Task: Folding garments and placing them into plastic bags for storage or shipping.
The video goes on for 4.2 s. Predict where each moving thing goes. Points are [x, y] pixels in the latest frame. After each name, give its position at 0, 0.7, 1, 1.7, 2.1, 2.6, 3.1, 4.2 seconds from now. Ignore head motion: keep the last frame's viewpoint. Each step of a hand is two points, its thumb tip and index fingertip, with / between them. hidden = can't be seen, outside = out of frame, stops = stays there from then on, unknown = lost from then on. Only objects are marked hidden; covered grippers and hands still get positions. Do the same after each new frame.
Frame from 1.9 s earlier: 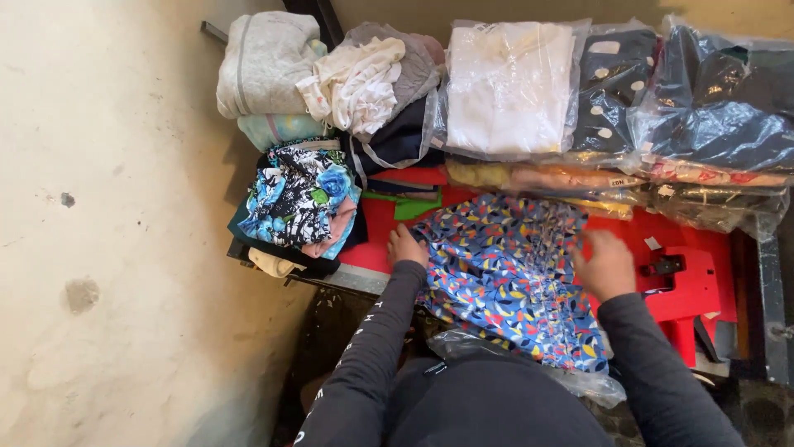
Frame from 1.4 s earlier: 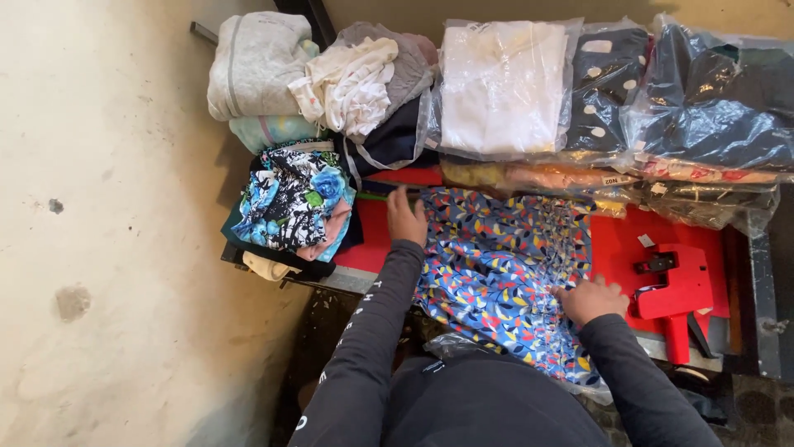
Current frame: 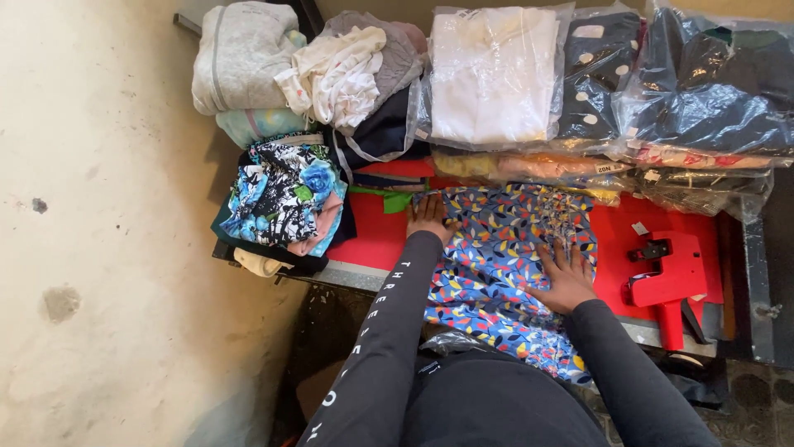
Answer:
blue multicolor patterned shorts: [511, 267] [504, 266] [506, 250] [510, 250] [510, 247] [508, 257] [506, 247] [503, 245]
left hand: [458, 218]/[441, 198] [422, 313]/[430, 306] [428, 265]/[425, 263] [438, 262]/[437, 247] [429, 244]/[422, 234] [421, 250]/[411, 247] [425, 245]/[414, 239] [467, 269]/[455, 241]
right hand: [520, 287]/[538, 244] [549, 361]/[546, 341] [582, 269]/[571, 269] [581, 272]/[591, 260] [573, 281]/[600, 262] [567, 301]/[591, 292] [566, 280]/[577, 272] [532, 274]/[543, 252]

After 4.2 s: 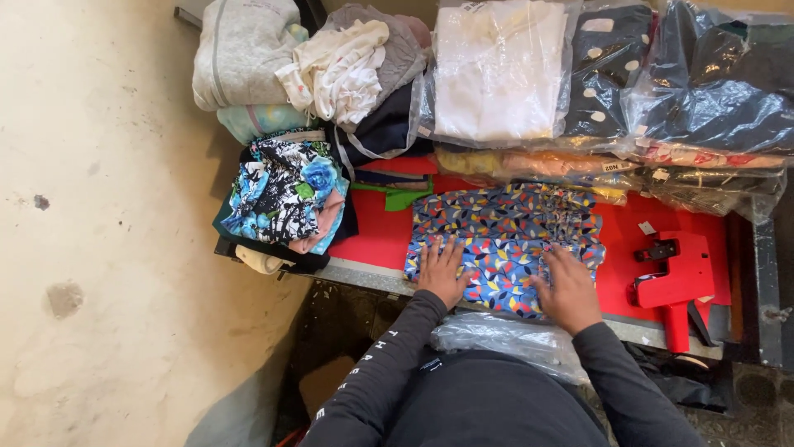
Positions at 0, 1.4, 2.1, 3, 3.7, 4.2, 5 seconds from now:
blue multicolor patterned shorts: [506, 246] [510, 264] [503, 264] [508, 264] [520, 249] [514, 259] [503, 236]
left hand: [470, 270]/[458, 241] [433, 239]/[436, 233] [464, 263]/[453, 233] [463, 260]/[447, 237] [461, 263]/[473, 236] [483, 272]/[461, 226] [450, 225]/[449, 230]
right hand: [536, 276]/[547, 254] [589, 272]/[596, 274] [531, 261]/[545, 231] [569, 252]/[587, 242] [472, 289]/[484, 251] [543, 259]/[526, 239] [561, 239]/[566, 242]

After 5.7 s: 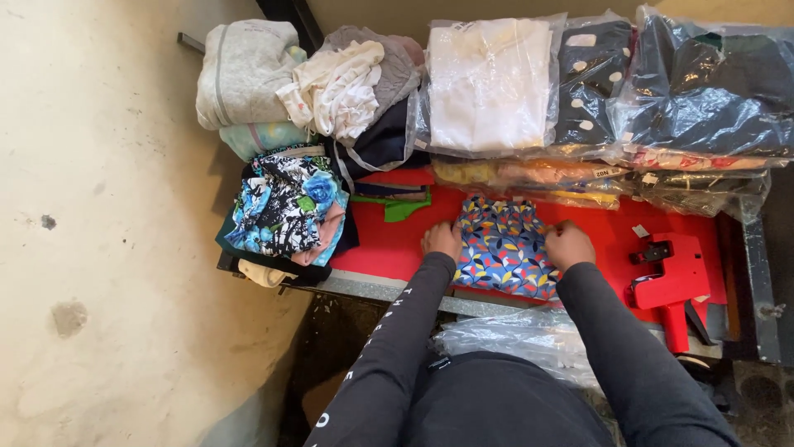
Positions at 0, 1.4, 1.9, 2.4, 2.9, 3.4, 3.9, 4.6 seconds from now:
clear plastic bag with label: hidden hidden hidden [513, 322] [525, 309] [556, 247] [510, 231] [495, 250]
left hand: [456, 224]/[449, 229] [490, 262]/[470, 228] [483, 282]/[474, 241] [474, 317]/[476, 304] [491, 278]/[490, 263] [503, 315]/[500, 278] [452, 224]/[456, 223] [434, 271]/[419, 256]
right hand: [548, 231]/[555, 228] [515, 262]/[531, 232] [519, 280]/[524, 253] [539, 302]/[534, 303] [516, 297]/[515, 289] [614, 200]/[606, 225] [557, 198]/[585, 171] [587, 238]/[590, 238]

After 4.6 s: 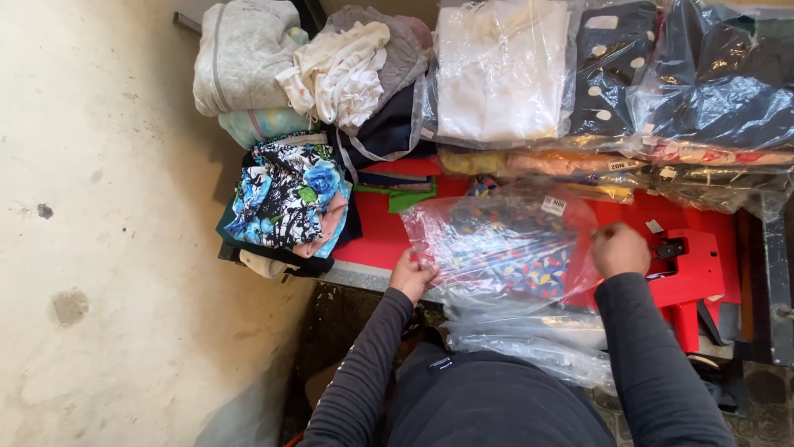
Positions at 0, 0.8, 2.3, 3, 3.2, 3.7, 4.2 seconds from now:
blue multicolor patterned shorts: [509, 241] [509, 241] [509, 241] [509, 241] [509, 241] [510, 235] [541, 242]
clear plastic bag with label: [501, 246] [520, 238] [516, 250] [499, 239] [493, 230] [480, 232] [494, 245]
left hand: [438, 267]/[423, 251] [488, 268]/[474, 257] [459, 212]/[449, 215] [508, 323]/[503, 276] [486, 302]/[499, 268] [432, 254]/[447, 251] [440, 262]/[446, 269]
right hand: [597, 235]/[599, 235] [549, 267]/[570, 267] [575, 246]/[575, 249] [569, 253]/[568, 248] [573, 233]/[568, 231] [529, 270]/[537, 249] [569, 256]/[604, 238]

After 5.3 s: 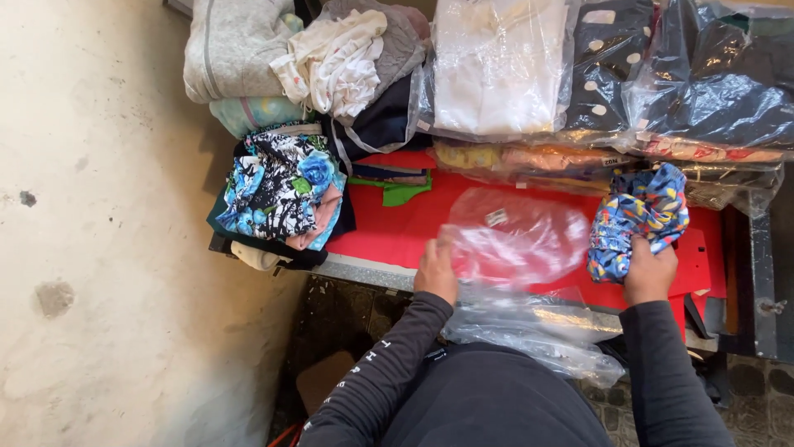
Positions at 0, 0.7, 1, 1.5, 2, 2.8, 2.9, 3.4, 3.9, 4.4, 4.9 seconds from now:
blue multicolor patterned shorts: [636, 221] [516, 259] [509, 255] [502, 257] [500, 247] [505, 254] [507, 252] [508, 243] [509, 244] [513, 241] [510, 230]
left hand: [442, 265]/[446, 237] [490, 271]/[488, 220] [505, 282]/[530, 268] [466, 299]/[466, 266] [487, 287]/[486, 279] [492, 300]/[480, 282] [486, 312]/[480, 281] [477, 293]/[478, 271] [468, 273]/[467, 275] [479, 281]/[481, 275] [480, 287]/[477, 297]
right hand: [636, 237]/[640, 230] [529, 299]/[531, 284] [517, 297]/[523, 288] [529, 285]/[530, 283] [538, 275]/[537, 269] [501, 297]/[528, 292] [495, 298]/[524, 297] [515, 290]/[529, 298] [532, 294]/[533, 292] [519, 287]/[517, 275] [522, 284]/[528, 259]

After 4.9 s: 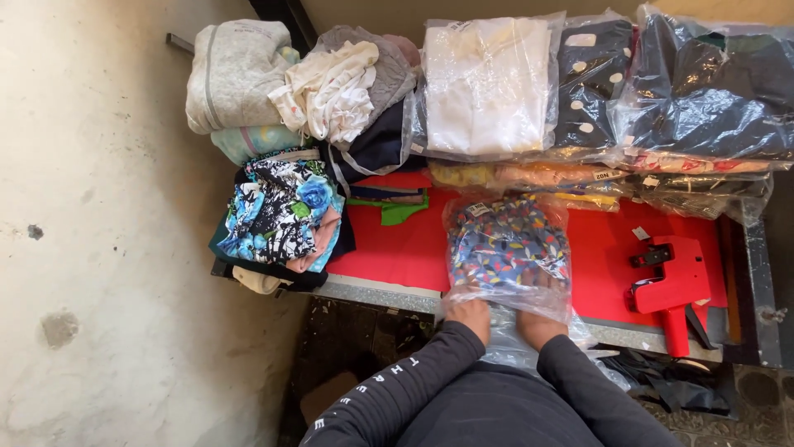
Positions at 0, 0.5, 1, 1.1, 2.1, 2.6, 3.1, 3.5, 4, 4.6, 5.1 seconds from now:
blue multicolor patterned shorts: [507, 246] [509, 247] [508, 252] [508, 253] [511, 253] [510, 254] [510, 254] [511, 254] [531, 255] [504, 245] [504, 246]
clear plastic bag with label: [509, 256] [509, 258] [507, 262] [507, 261] [509, 266] [510, 269] [509, 270] [511, 254] [530, 254] [504, 247] [504, 249]
left hand: [480, 304]/[477, 315] [486, 259]/[480, 250] [475, 263]/[472, 250] [458, 266]/[456, 252] [476, 311]/[482, 289] [488, 334]/[492, 294] [451, 339]/[472, 328] [482, 322]/[479, 301] [435, 251]/[450, 258] [473, 280]/[454, 247] [468, 304]/[468, 295]
right hand: [522, 300]/[526, 274] [512, 288]/[528, 259] [495, 295]/[529, 267] [497, 303]/[521, 279] [504, 319]/[509, 295] [520, 325]/[548, 335] [563, 350]/[544, 332] [542, 292]/[571, 279] [493, 299]/[498, 271] [525, 296]/[543, 266] [512, 316]/[518, 291]

